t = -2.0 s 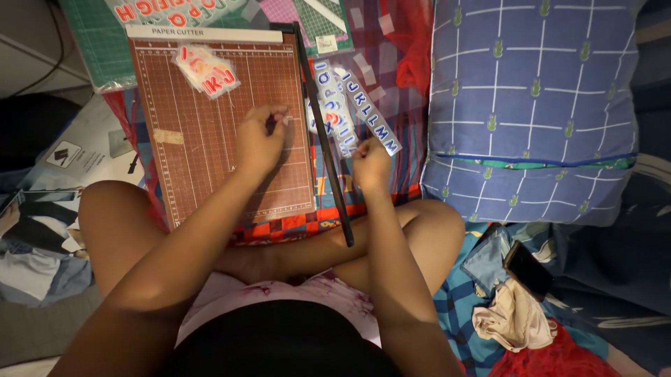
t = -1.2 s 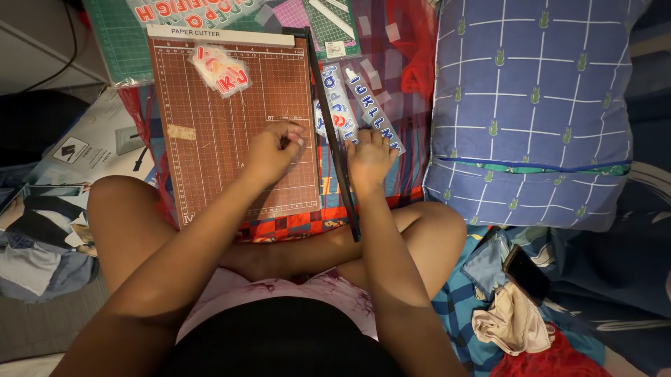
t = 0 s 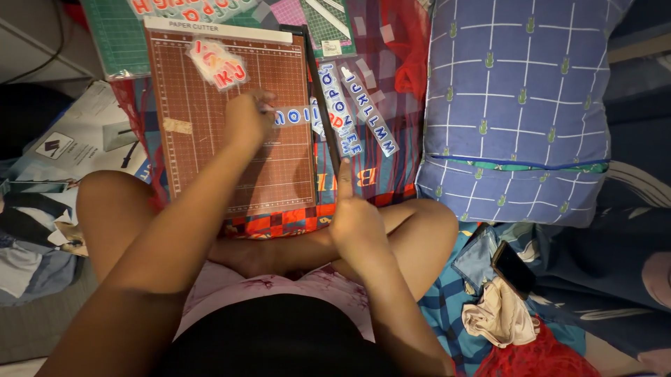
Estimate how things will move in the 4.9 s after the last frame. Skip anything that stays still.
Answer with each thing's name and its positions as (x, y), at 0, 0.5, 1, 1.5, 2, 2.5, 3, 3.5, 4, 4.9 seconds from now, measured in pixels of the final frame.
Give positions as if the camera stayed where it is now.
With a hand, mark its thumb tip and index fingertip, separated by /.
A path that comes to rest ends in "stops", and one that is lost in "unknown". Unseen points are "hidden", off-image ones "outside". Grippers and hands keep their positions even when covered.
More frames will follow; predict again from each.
black blade arm of paper cutter: (328, 131) (320, 132) (320, 134) (318, 129) (314, 124) (323, 126) (316, 124) (320, 121) (322, 116) (339, 117)
left hand: (273, 115)/(272, 99) (272, 115)/(269, 94) (271, 115)/(263, 95) (279, 112)/(270, 88) (280, 108)/(269, 91) (280, 115)/(282, 109) (289, 112)/(291, 107) (289, 114)/(290, 109) (296, 106)/(288, 89) (302, 106)/(290, 85)
right hand: (342, 213)/(355, 161) (329, 223)/(340, 178) (328, 229)/(343, 178) (328, 218)/(339, 174) (320, 220)/(331, 177) (333, 215)/(345, 171) (327, 220)/(337, 175) (333, 215)/(342, 173) (327, 213)/(338, 166) (338, 209)/(347, 168)

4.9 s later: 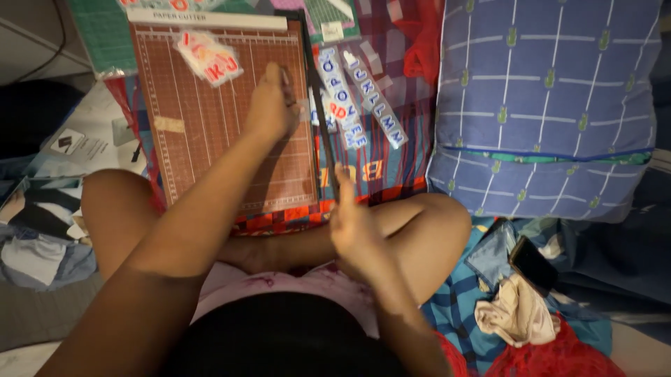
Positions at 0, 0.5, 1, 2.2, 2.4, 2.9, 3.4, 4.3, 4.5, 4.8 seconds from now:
black blade arm of paper cutter: (323, 123) (341, 122) (341, 122) (341, 122) (341, 122) (331, 132) (319, 126) (317, 124) (318, 125) (325, 126)
blue letter strip XYZAAEE: (348, 117) (355, 112) (377, 97) (364, 166) (333, 156) (270, 121) (272, 114) stops
left hand: (296, 106)/(282, 85) outside outside (292, 11)/outside (296, 163)/(303, 159) (230, 126)/(231, 123) (243, 114)/(240, 107) stops
right hand: (335, 213)/(343, 170) (359, 143)/(373, 133) (398, 123)/(400, 120) (394, 157)/(379, 144) (382, 139)/(374, 131) (337, 209)/(353, 165) (331, 217)/(341, 173) (329, 218)/(341, 178) (325, 219)/(336, 177) (341, 216)/(354, 177)

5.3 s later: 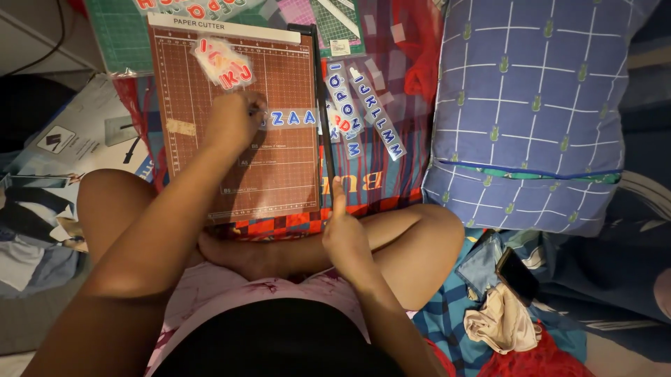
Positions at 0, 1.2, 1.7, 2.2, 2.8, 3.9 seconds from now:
blue letter strip XYZAAEE: (286, 118) (297, 119) (294, 121) (297, 125) (300, 115) (301, 118)
left hand: (262, 114)/(265, 104) (277, 119)/(279, 110) (281, 117)/(282, 109) (284, 120)/(282, 114) (291, 117)/(289, 107) (289, 118)/(286, 89)

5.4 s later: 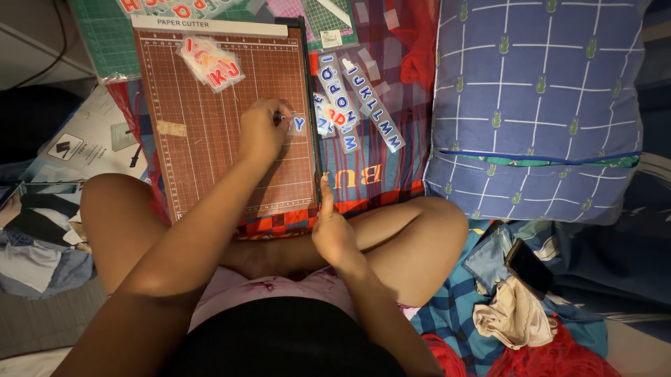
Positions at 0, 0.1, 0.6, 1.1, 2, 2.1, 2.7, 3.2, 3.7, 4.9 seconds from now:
black blade arm of paper cutter: (313, 126) (313, 126) (312, 134) (314, 131) (316, 130) (314, 130) (313, 127) (315, 126) (326, 130) (326, 130)
blue letter strip XYZAAEE: (295, 124) (295, 126) (313, 158) (288, 117) (301, 115) (299, 117) (301, 113) (300, 113) (346, 126) hidden
blue letter strip IJKLLMM: (339, 104) (339, 104) (339, 104) (339, 104) (339, 104) (339, 104) (339, 104) (339, 104) (339, 104) (377, 122)
left hand: (287, 122)/(285, 116) (290, 123)/(286, 114) (294, 159)/(294, 152) (274, 118)/(274, 120) (288, 115)/(287, 120) (291, 114)/(287, 116) (291, 114)/(289, 116) (293, 115)/(292, 120) (332, 134)/(331, 126) (332, 130)/(328, 121)
right hand: (321, 220)/(330, 177) (319, 221)/(331, 181) (320, 165)/(334, 135) (323, 215)/(334, 179) (325, 217)/(338, 178) (324, 218)/(334, 180) (325, 220)/(332, 178) (329, 211)/(334, 171) (368, 148)/(376, 123) (399, 140)/(407, 136)

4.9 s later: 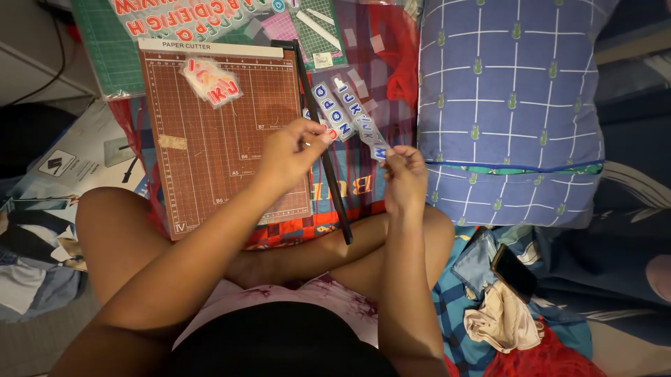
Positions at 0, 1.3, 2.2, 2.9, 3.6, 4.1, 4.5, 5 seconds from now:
black blade arm of paper cutter: (322, 142) (322, 142) (316, 140) stops
blue letter strip IJKLLMM: (369, 134) (269, 154) (264, 130) (264, 129) (276, 127) (276, 127) (273, 131) (283, 126)
left hand: (329, 141)/(324, 133) (225, 142)/(225, 136) (235, 129)/(216, 103) (236, 128)/(212, 98) (256, 124)/(234, 93) (255, 122)/(233, 90) (258, 130)/(238, 97) (275, 123)/(254, 89)
right hand: (390, 151)/(397, 148) (335, 183)/(325, 163) (330, 230)/(340, 190) (316, 228)/(327, 193) (325, 231)/(334, 193) (319, 233)/(328, 197) (328, 230)/(335, 191) (325, 232)/(331, 193)

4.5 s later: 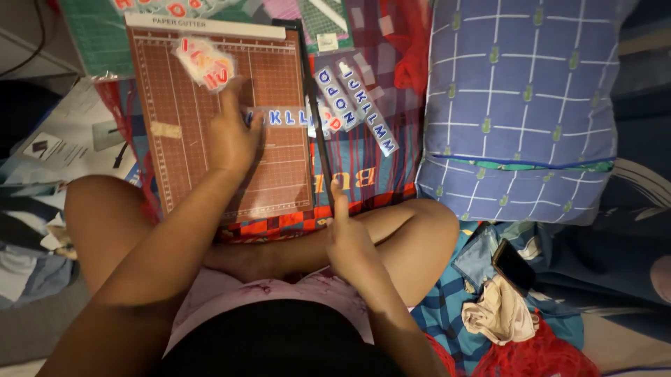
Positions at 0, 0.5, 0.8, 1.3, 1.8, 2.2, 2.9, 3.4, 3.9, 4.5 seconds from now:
blue letter strip IJKLLMM: (277, 117) (287, 112) (286, 112) (290, 113) (290, 112) (292, 112) stops
left hand: (261, 115)/(241, 79) (279, 108)/(258, 71) (278, 108)/(261, 77) (279, 112)/(275, 104) (279, 108)/(274, 103) (280, 111)/(275, 104) (277, 117)/(285, 109) (281, 115)/(280, 109) stops

